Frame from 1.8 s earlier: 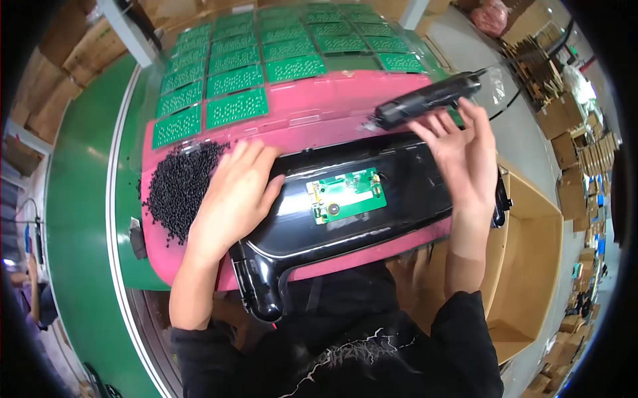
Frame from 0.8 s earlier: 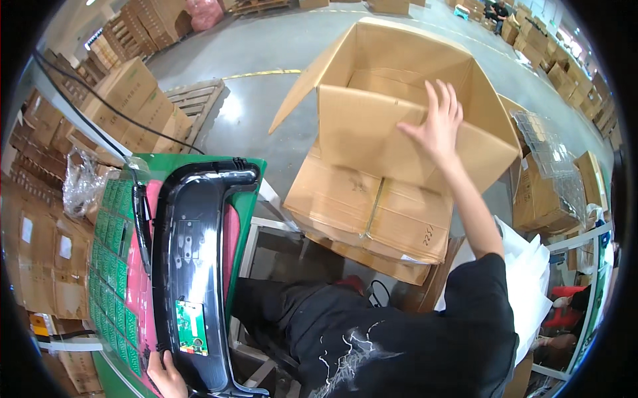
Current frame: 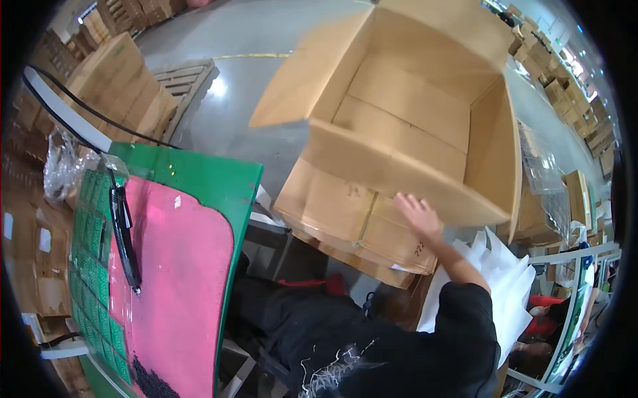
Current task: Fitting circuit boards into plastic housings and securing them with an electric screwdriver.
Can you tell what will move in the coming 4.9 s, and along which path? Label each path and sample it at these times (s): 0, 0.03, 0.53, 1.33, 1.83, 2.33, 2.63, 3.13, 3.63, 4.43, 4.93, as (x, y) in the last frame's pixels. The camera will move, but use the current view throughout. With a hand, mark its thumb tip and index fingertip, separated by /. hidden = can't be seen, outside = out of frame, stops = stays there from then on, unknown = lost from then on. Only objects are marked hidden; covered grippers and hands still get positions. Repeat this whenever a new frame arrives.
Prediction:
empty open cardboard box: (409, 119) (406, 117) (418, 81) (418, 81) (418, 81) (418, 81) (418, 81) (407, 84) (411, 83) (398, 94) (398, 94)
small dark box cutter: hidden hidden hidden outside outside (316, 244) (365, 178) (366, 202) (363, 196) (362, 187) (356, 174)
left hand: outside outside (131, 377)/(128, 374) outside outside (325, 241)/(318, 233) (363, 180)/(360, 172) (361, 192)/(360, 187) (360, 191)/(359, 181) (359, 188)/(357, 178) (357, 179)/(352, 165)
right hand: (401, 221)/(391, 205) (407, 211)/(396, 197) (385, 185)/(392, 167) (387, 171)/(386, 155) (385, 186)/(389, 175) (411, 140)/(423, 129) (424, 95)/(436, 87) (427, 66)/(427, 62) (450, 61)/(449, 60) (372, 189)/(371, 173) (351, 171)/(356, 164)

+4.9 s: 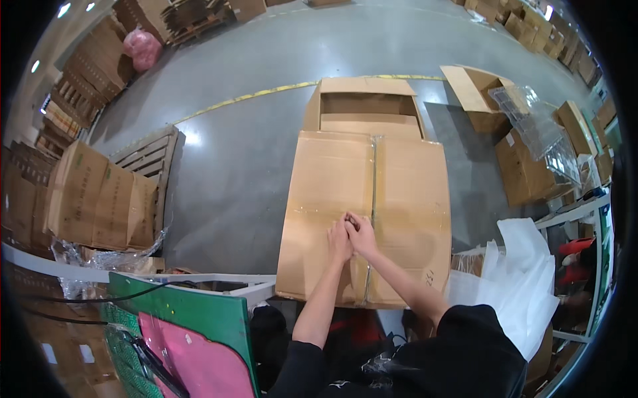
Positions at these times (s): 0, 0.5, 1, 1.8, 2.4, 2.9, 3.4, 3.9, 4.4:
taped cardboard box of housings: (367, 217) (367, 217) (367, 217) (367, 217) (367, 217) (367, 217) (367, 217) (340, 268) (350, 259)
small dark box cutter: (350, 221) (389, 143) (378, 149) (373, 283) (374, 303) (366, 299) (370, 298) (382, 305) (396, 296)
right hand: (344, 225)/(347, 214) (385, 146)/(389, 141) (376, 160)/(384, 147) (369, 282)/(382, 266) (367, 306)/(372, 300) (360, 297)/(363, 303) (366, 295)/(365, 304) (380, 301)/(378, 310) (391, 294)/(390, 300)

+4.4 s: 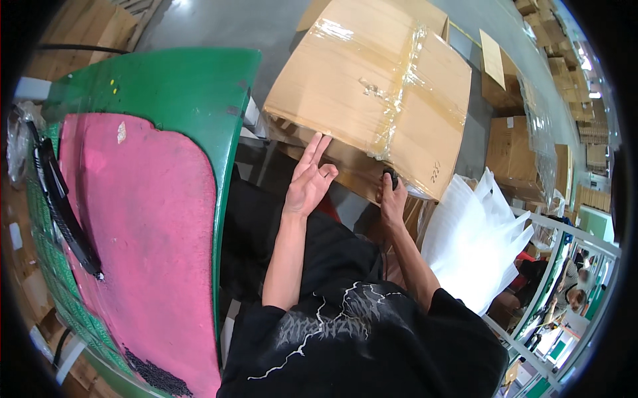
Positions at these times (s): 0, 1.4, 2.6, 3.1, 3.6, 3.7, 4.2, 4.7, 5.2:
taped cardboard box of housings: (377, 99) (371, 106) (372, 93) (372, 93) (377, 95) (371, 93) (391, 99) (396, 104) (384, 108)
small dark box cutter: (390, 178) (453, 161) (427, 30) (426, 75) (407, 91) (446, 81) (446, 159) (426, 73) outside
right hand: (386, 173)/(381, 182) (438, 160)/(436, 147) (432, 34)/(427, 26) (420, 72)/(428, 67) (404, 95)/(406, 89) (442, 89)/(445, 84) (436, 155)/(437, 143) (409, 72)/(403, 73) outside

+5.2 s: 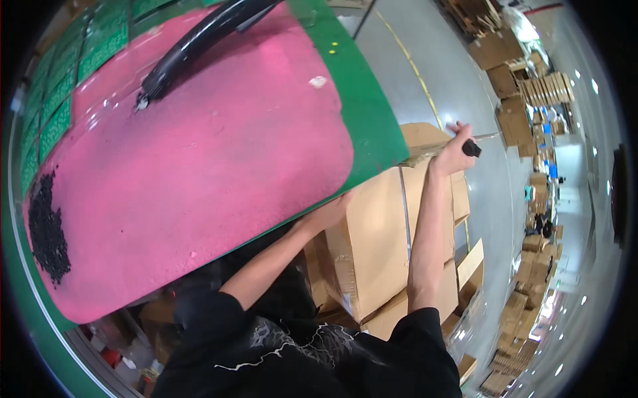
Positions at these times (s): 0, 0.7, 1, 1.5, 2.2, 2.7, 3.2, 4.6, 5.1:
taped cardboard box of housings: (394, 234) (385, 232) (399, 230) (394, 244) (381, 241) (374, 226) (373, 229) (392, 242) (392, 242)
small dark box cutter: (471, 148) (425, 206) (410, 222) (464, 283) (427, 274) (402, 267) (431, 259) (346, 271) (37, 324)
left hand: (349, 190)/(345, 192) (307, 210)/(303, 203) (308, 202)/(304, 207) (305, 203)/(303, 203) (335, 268)/(340, 261) (308, 228)/(308, 212) (309, 233)/(309, 224) (328, 275)/(334, 268) (51, 301)/(49, 290)
right hand: (465, 121)/(456, 122) (374, 126)/(379, 123) (397, 216)/(401, 220) (451, 269)/(448, 280) (309, 271)/(324, 263) (395, 256)/(396, 257) (440, 251)/(434, 251) (327, 263)/(333, 239) (400, 377)/(543, 267)

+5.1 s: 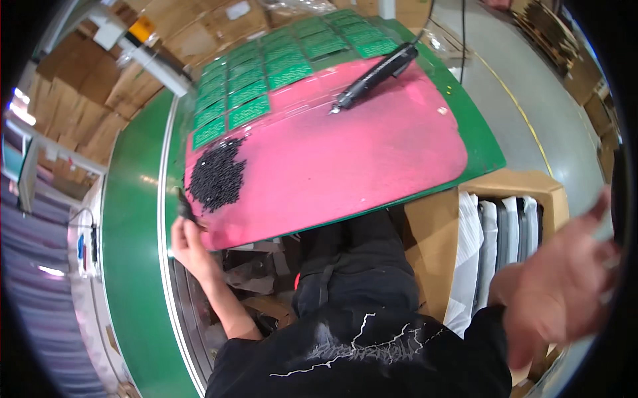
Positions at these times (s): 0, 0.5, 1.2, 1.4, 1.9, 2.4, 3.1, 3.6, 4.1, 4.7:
small dark box cutter: (185, 209) (175, 233) (171, 218) stops
housing in white foam sleeve: (487, 249) (487, 249) (487, 249) (487, 249) (487, 249) (483, 253) (504, 267) (498, 277) stops
black plastic housing: hidden hidden hidden hidden hidden hidden (461, 293) (468, 265) (464, 268) (593, 242)
left hand: (194, 219)/(196, 214) (183, 228)/(175, 233) (174, 237)/(165, 236) (181, 230)/(168, 226) (299, 226)/(294, 224) (293, 211)/(289, 204) (390, 268)/(389, 261) (386, 257)/(386, 261) (386, 250)/(387, 255) (432, 318)/(460, 284)

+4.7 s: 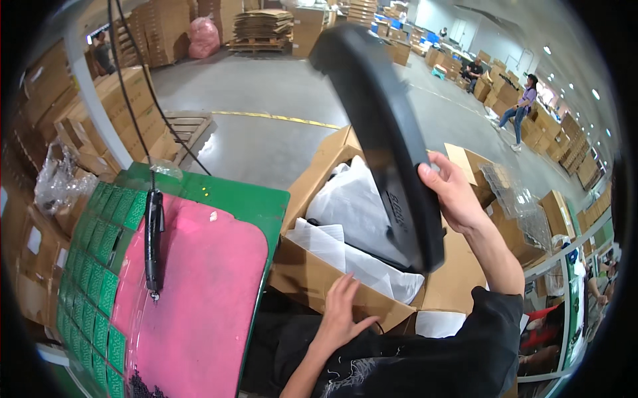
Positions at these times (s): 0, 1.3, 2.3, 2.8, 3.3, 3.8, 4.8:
black plastic housing: (394, 149) (225, 304) (232, 313) (240, 294) stops
left hand: (372, 315)/(354, 284) (174, 356)/(160, 346) (180, 363)/(167, 355) (178, 351)/(166, 341) (159, 352)/(139, 343) unknown
right hand: (417, 166)/(413, 169) outside (450, 241)/(459, 236) unknown

